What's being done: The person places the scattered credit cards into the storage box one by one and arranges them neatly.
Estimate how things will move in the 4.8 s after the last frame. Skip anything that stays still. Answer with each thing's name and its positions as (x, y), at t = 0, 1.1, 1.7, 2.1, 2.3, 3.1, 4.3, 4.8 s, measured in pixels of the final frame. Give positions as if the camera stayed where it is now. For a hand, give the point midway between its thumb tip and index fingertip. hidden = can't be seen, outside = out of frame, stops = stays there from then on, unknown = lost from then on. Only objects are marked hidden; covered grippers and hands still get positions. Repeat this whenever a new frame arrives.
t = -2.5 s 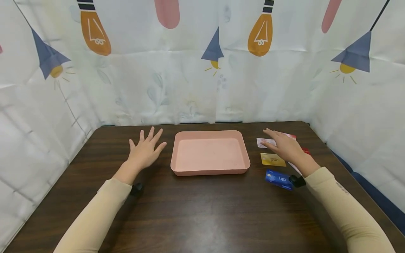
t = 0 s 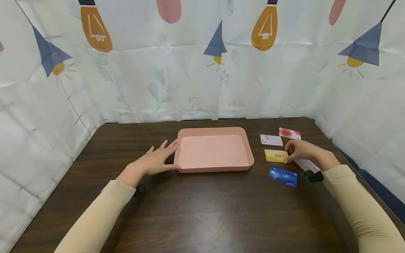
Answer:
yellow card: (277, 156) (276, 153) (276, 151) (276, 150) (277, 148) (266, 138) (231, 141) (218, 141)
right hand: (282, 158) (281, 153) (281, 150) (282, 148) (283, 146) (273, 135) (237, 139) (223, 139)

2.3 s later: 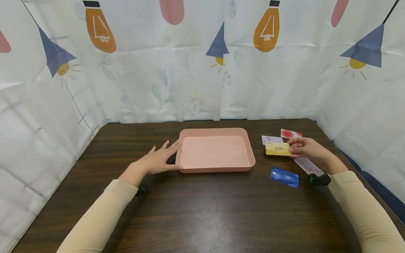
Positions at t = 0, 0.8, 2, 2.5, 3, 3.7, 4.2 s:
yellow card: (278, 149) (268, 139) (233, 142) (219, 142) (212, 141) (205, 143) (199, 143)
right hand: (284, 147) (274, 136) (239, 140) (225, 140) (216, 139) (208, 141) (203, 140)

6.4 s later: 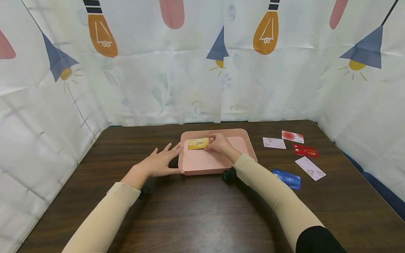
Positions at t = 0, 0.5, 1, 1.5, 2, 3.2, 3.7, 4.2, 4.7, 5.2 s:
right hand: (199, 143) (199, 143) (199, 145) (197, 145) (197, 144) (209, 141) (224, 138) (247, 133) (268, 133) (277, 140)

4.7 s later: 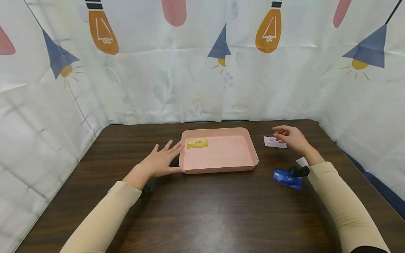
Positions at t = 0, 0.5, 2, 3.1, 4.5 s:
pale pink floral card: (275, 142) (275, 142) (276, 142) (274, 138) (251, 143)
right hand: (269, 132) (279, 140) (282, 142) (280, 135) (256, 140)

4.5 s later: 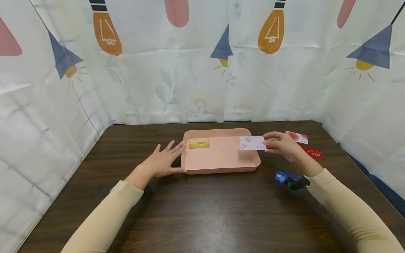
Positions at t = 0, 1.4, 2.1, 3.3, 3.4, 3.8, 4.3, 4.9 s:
pale pink floral card: (253, 143) (226, 146) (214, 148) (203, 152) (202, 152) (201, 153) stops
right hand: (258, 140) (231, 143) (218, 144) (205, 148) (204, 148) (203, 148) (201, 151) (201, 154)

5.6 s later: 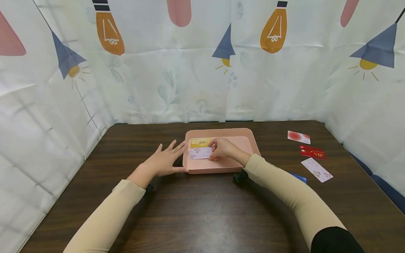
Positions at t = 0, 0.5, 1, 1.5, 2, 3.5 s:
right hand: (203, 154) (203, 154) (203, 151) (210, 146) (223, 142) (283, 127)

